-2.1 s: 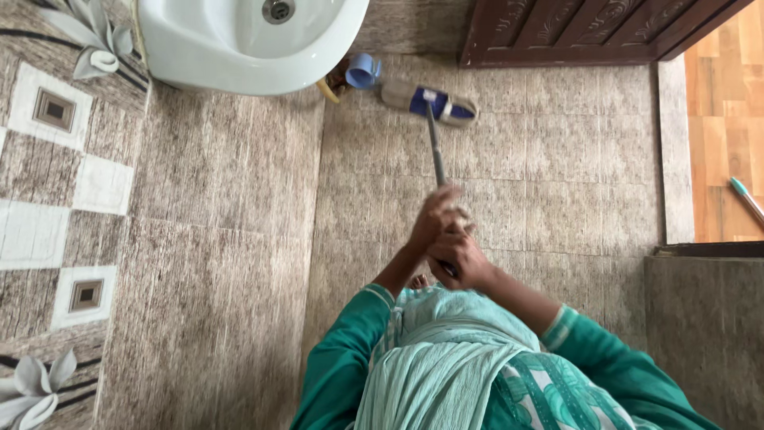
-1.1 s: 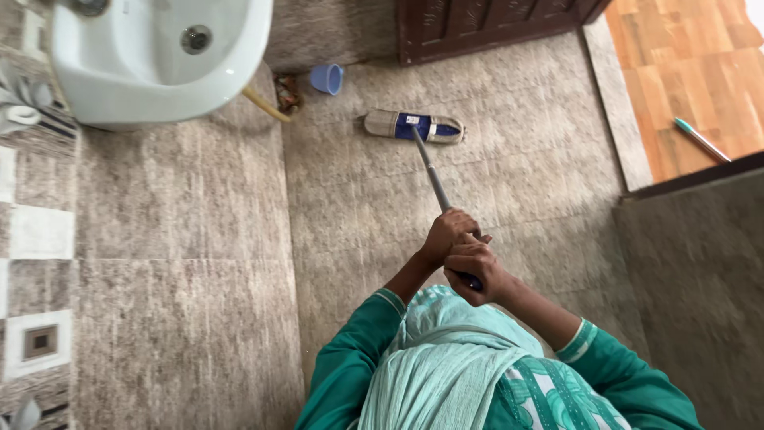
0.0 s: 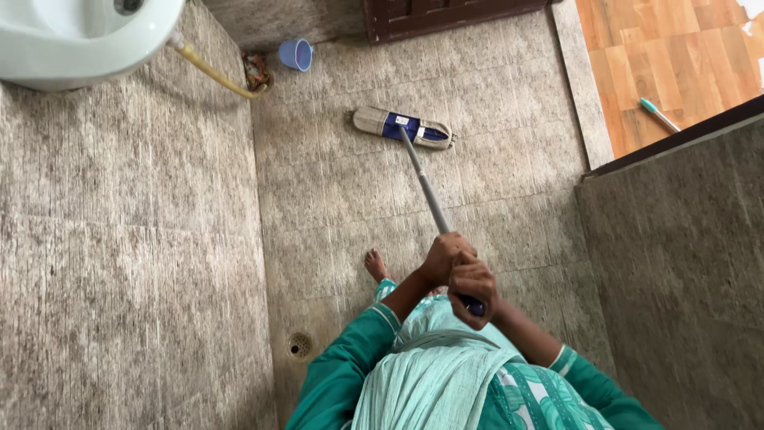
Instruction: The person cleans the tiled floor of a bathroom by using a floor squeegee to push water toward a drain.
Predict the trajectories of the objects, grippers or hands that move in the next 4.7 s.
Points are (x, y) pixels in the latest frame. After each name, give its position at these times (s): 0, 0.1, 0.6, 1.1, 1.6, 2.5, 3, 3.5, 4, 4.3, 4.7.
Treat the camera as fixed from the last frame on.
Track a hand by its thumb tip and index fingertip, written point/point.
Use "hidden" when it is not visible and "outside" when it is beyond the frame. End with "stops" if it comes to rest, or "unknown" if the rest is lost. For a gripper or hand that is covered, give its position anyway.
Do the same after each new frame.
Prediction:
flat mop with blue head and grey handle: (420, 172) (416, 169) (426, 144) (435, 168) (440, 143) (456, 151) (462, 158) (480, 137) (484, 148) (485, 105) (493, 76)
left hand: (480, 256)/(466, 264) (470, 259)/(460, 261) (450, 230)/(457, 221) (501, 275)/(495, 266) (494, 252)/(494, 239) (493, 247)/(494, 239) (500, 273)/(497, 263) (519, 239)/(514, 229) (510, 263)/(520, 257) (477, 194)/(479, 187) (503, 188)/(505, 180)
right hand: (456, 299)/(460, 301) (452, 295)/(456, 296) (459, 242)/(467, 249) (440, 266)/(443, 269) (439, 243)/(442, 245) (438, 236)/(441, 235) (433, 258)/(438, 254) (453, 226)/(457, 223) (462, 232)/(472, 228) (441, 207)/(448, 193) (454, 183)/(458, 169)

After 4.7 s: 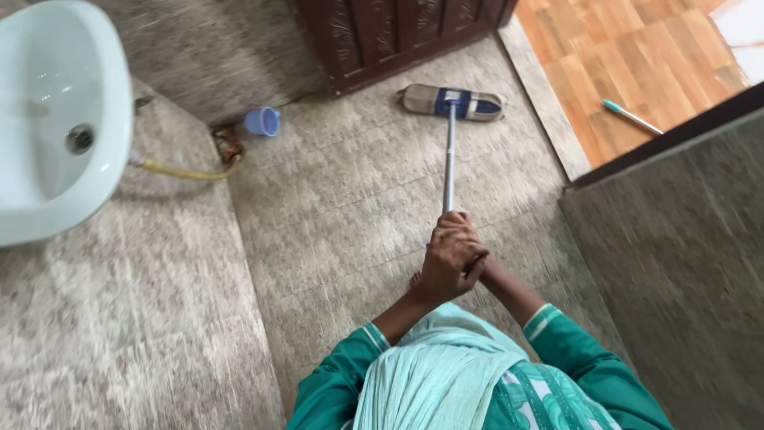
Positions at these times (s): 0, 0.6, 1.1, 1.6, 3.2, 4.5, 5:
flat mop with blue head and grey handle: (451, 146) (452, 115) (464, 125) (518, 194) (537, 166) (592, 117) (579, 114)
left hand: (479, 260)/(480, 252) (476, 225)/(464, 227) (482, 263)/(481, 238) (609, 324)/(602, 314) (631, 297)/(620, 280) (696, 211)/(693, 208) (689, 212)/(689, 204)
right hand: (436, 245)/(437, 231) (437, 219)/(440, 212) (457, 246)/(454, 239) (536, 284)/(526, 274) (547, 248)/(547, 255) (612, 210)/(610, 204) (597, 191)/(599, 196)

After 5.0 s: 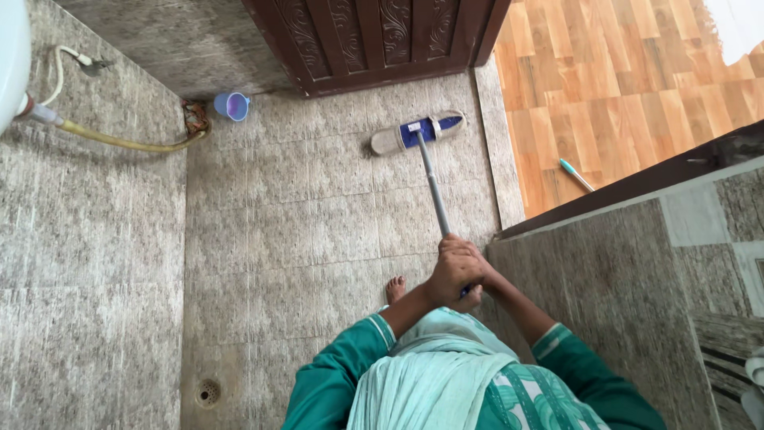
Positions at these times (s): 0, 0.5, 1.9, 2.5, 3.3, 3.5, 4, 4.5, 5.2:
flat mop with blue head and grey handle: (429, 171) (421, 158) (443, 206) (430, 170) (433, 195) (423, 183) (429, 209) (427, 196) (433, 230)
left hand: (473, 291)/(475, 283) (454, 268)/(454, 265) (533, 337)/(514, 332) (490, 270)/(488, 265) (498, 300)/(488, 301) (472, 285)/(471, 282) (490, 312)/(484, 312) (490, 309)/(483, 306) (516, 354)/(503, 350)
right hand: (450, 248)/(450, 254) (430, 243)/(432, 247) (472, 267)/(478, 266) (447, 235)/(446, 239) (457, 254)/(460, 257) (434, 252)/(437, 255) (451, 275)/(454, 285) (452, 259)/(454, 269) (473, 310)/(463, 306)

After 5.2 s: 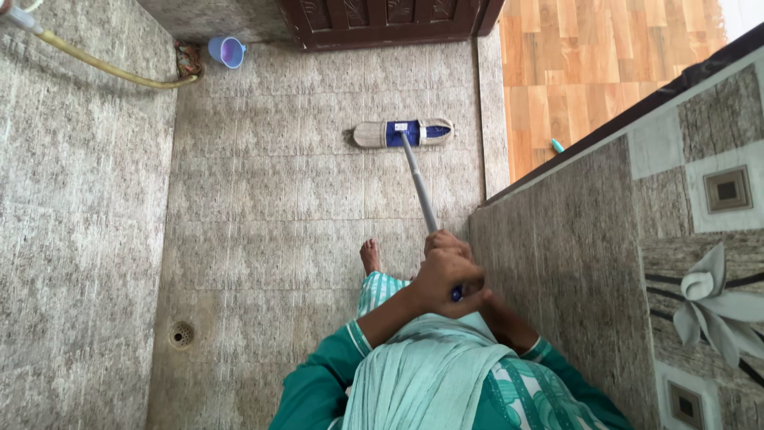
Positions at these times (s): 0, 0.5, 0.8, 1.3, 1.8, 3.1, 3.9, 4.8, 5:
flat mop with blue head and grey handle: (415, 171) (408, 162) (406, 156) (404, 149) (391, 57) (379, 21) (372, 86) (335, 55) (346, 41)
left hand: (483, 294)/(471, 292) (454, 285)/(456, 270) (453, 269)/(457, 264) (454, 268)/(457, 259) (425, 160)/(427, 151) (407, 99)/(405, 95) (394, 199)/(399, 180) (309, 149)/(319, 143) (322, 142)/(327, 128)
right hand: (448, 259)/(439, 256) (428, 253)/(426, 254) (425, 242)/(422, 245) (429, 227)/(423, 238) (440, 168)/(439, 167) (390, 104)/(389, 99) (373, 172)/(377, 175) (331, 130)/(335, 136) (335, 127)/(338, 127)

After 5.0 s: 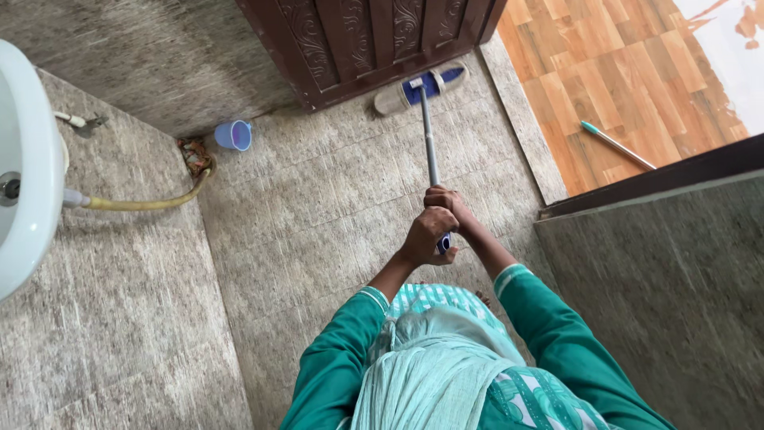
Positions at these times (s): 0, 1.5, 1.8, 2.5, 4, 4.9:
flat mop with blue head and grey handle: (429, 131) (374, 240) (334, 244) (313, 243) (266, 301) (266, 296)
left hand: (459, 252)/(453, 233) (325, 403)/(337, 382) (267, 398)/(279, 379) (215, 378)/(232, 360) outside/(160, 429) outside
right hand: (429, 213)/(433, 212) (339, 328)/(345, 328) (296, 320)/(301, 322) (283, 301)/(286, 303) (241, 347)/(244, 349) (227, 360)/(236, 362)

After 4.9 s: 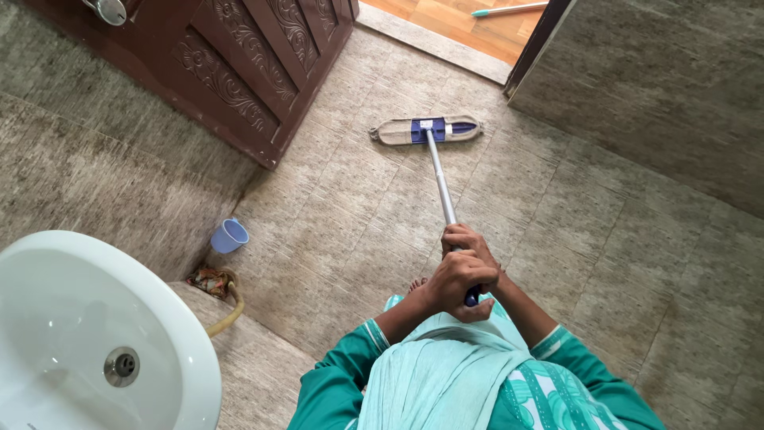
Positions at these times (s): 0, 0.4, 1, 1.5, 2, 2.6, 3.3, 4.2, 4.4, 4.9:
flat mop with blue head and grey handle: (437, 168) (440, 159) (444, 172) (444, 129) (444, 174) (445, 147) (451, 150) (448, 140) (447, 136) (445, 156)
left hand: (486, 305)/(477, 291) (486, 290)/(478, 277) (495, 307)/(484, 297) (474, 263)/(472, 257) (475, 295)/(465, 285) (462, 287)/(460, 279) (470, 281)/(468, 274) (453, 273)/(454, 265) (457, 279)/(456, 272) (459, 280)/(458, 273)
right hand: (446, 256)/(452, 252) (448, 243)/(456, 242) (448, 255)/(458, 252) (448, 229)/(449, 225) (436, 246)/(442, 244) (440, 247)/(441, 244) (443, 241)/(448, 240) (434, 237)/(438, 234) stops

